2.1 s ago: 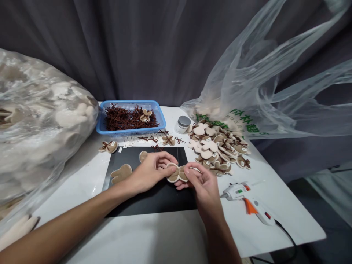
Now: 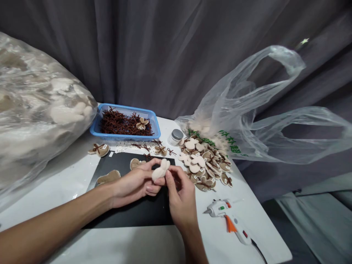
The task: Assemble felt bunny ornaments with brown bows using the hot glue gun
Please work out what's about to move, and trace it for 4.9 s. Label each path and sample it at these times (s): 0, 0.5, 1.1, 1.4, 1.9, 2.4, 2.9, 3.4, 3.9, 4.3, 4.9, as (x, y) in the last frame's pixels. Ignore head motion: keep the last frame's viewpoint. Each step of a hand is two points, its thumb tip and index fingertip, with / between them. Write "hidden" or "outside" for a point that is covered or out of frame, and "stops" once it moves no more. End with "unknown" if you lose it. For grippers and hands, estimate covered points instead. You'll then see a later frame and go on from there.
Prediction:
tan and cream felt bunny: (161, 171) (166, 178) (164, 183) (166, 178) (164, 181) (166, 179) (167, 179) (165, 176) (163, 183) (160, 167) (156, 157)
left hand: (168, 174)/(163, 168) (171, 167)/(163, 166) (167, 172)/(164, 178) (168, 168)/(165, 170) (168, 171)/(167, 175) (168, 166)/(164, 173) (167, 168)/(166, 174) (163, 165)/(164, 172) (167, 172)/(165, 179) (164, 155)/(161, 161) (159, 145)/(155, 151)
right hand: (167, 171)/(162, 173) (168, 170)/(166, 175) (169, 185)/(172, 202) (178, 167)/(175, 168) (167, 173)/(166, 176) (173, 190)/(172, 197) (184, 161)/(184, 167) (176, 169)/(176, 177) (185, 157)/(187, 161) (174, 165)/(179, 173) (177, 188)/(181, 198)

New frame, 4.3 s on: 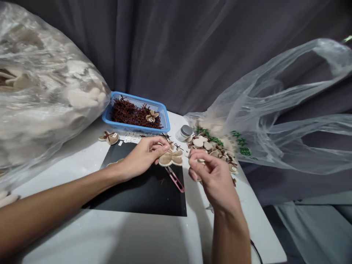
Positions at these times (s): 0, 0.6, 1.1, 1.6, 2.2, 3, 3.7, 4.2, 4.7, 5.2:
tan and cream felt bunny: (171, 158) (167, 149) (165, 191) (149, 215) (144, 203) (142, 200) stops
left hand: (175, 147)/(171, 154) (172, 137)/(165, 143) (164, 190)/(164, 181) (151, 206)/(150, 204) (139, 211)/(142, 212) (138, 210)/(142, 205) (139, 206)/(144, 205) (138, 207)/(143, 205) (138, 207)/(143, 207) (139, 209)/(144, 209)
right hand: (187, 158)/(189, 167) (189, 181)/(191, 191) (158, 234)/(150, 245) (152, 215)/(155, 203) (149, 211)/(144, 204) (147, 207)/(142, 205) (148, 207)/(140, 209) (147, 209)/(139, 210) (146, 209)/(138, 216) (147, 207)/(139, 212)

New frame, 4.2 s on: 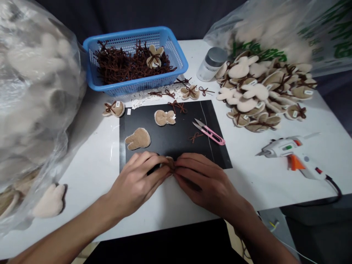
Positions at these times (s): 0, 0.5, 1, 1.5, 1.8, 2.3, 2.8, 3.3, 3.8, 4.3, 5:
tan and cream felt bunny: (171, 164) (171, 166) (170, 165) (173, 171) (175, 169) (189, 167) (195, 169) (186, 165) (188, 151) (257, 75) (208, 107)
left hand: (167, 173)/(172, 170) (167, 174)/(172, 172) (169, 175)/(174, 173) (170, 174)/(173, 167) (172, 171)/(168, 168) (182, 165)/(178, 171) (195, 175)/(189, 173) (186, 165)/(185, 165) (185, 152)/(187, 152) (256, 80)/(252, 83) (204, 109)/(206, 116)
right hand: (178, 173)/(169, 176) (176, 173)/(171, 180) (177, 171)/(170, 177) (183, 169)/(179, 170) (183, 168)/(182, 168) (195, 165)/(204, 158) (204, 170)/(216, 152) (196, 162)/(201, 154) (209, 145)/(213, 142) (230, 138)/(218, 145) (237, 140)/(229, 134)

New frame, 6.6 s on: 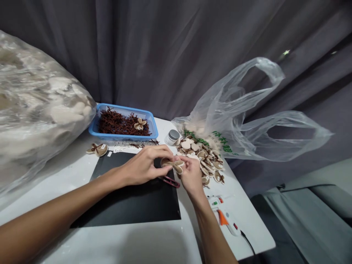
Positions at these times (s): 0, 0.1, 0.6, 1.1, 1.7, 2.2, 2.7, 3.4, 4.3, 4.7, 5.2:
tan and cream felt bunny: (174, 165) (171, 165) (162, 157) (163, 159) (169, 168) (169, 165) (165, 166) (169, 162) (171, 169) (167, 172) (169, 171)
left hand: (170, 167)/(175, 168) (170, 164)/(173, 164) (163, 158)/(163, 162) (163, 159)/(166, 162) (169, 170)/(169, 175) (170, 167)/(172, 169) (168, 169)/(165, 174) (172, 164)/(169, 167) (172, 170)/(171, 173) (172, 175)/(167, 180) (172, 174)/(167, 179)
right hand: (171, 157)/(171, 167) (167, 160)/(172, 173) (172, 157)/(173, 174) (167, 160)/(177, 176) (177, 172)/(183, 191) (173, 158)/(171, 169) (172, 175)/(170, 188) (173, 166)/(174, 180) (171, 168)/(175, 181) (175, 177)/(172, 190) (178, 181)/(168, 177)

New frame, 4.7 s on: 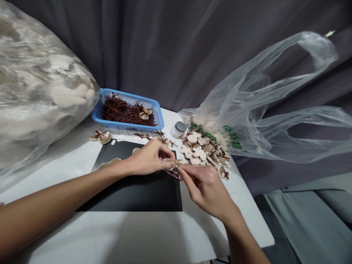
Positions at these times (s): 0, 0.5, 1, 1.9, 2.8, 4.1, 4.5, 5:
tan and cream felt bunny: (172, 163) (175, 162) (172, 163) (170, 172) (169, 168) (169, 159) (170, 162) (169, 164)
left hand: (177, 166)/(171, 171) (178, 165)/(172, 169) (172, 167)/(171, 172) (162, 172)/(166, 174) (183, 169)/(166, 162) (178, 159)/(167, 155) (180, 162)/(169, 158) (180, 165)/(169, 160)
right hand: (181, 168)/(177, 181) (183, 173)/(174, 168) (178, 164)/(174, 168) (166, 165)/(168, 166) (175, 166)/(176, 165) (176, 152)/(175, 172) (173, 155)/(175, 172) (173, 155)/(174, 173)

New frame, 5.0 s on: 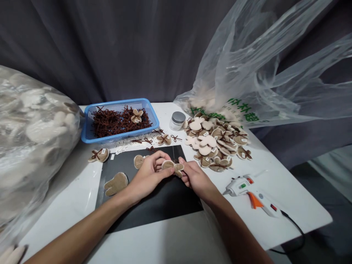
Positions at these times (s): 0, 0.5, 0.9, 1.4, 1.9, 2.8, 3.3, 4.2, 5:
tan and cream felt bunny: (173, 168) (172, 170) (172, 171) (169, 169) (170, 171) (170, 171) (172, 164) (170, 179) (171, 179)
left hand: (182, 168)/(171, 163) (181, 170)/(171, 166) (182, 174)/(171, 167) (178, 170)/(169, 165) (177, 173)/(175, 169) (186, 174)/(172, 167) (184, 168)/(173, 163) (186, 181)/(178, 174) (179, 180)/(178, 178)
right hand: (174, 156)/(182, 173) (175, 160)/(184, 177) (175, 160)/(184, 179) (180, 160)/(174, 162) (177, 165)/(177, 171) (176, 171)/(174, 176) (178, 171)/(177, 168) (177, 189)/(172, 188) (180, 184)/(176, 182)

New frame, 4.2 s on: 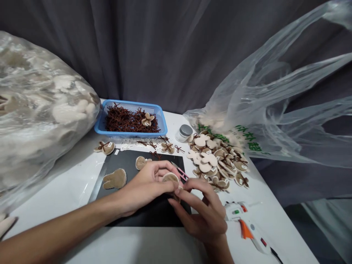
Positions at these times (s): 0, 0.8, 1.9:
tan and cream felt bunny: (173, 183) (173, 183) (165, 196)
left hand: (189, 188)/(181, 180) (182, 185)/(180, 183) (173, 194)/(164, 184)
right hand: (176, 194)/(173, 191) (180, 190)/(178, 187) (168, 196)/(172, 181)

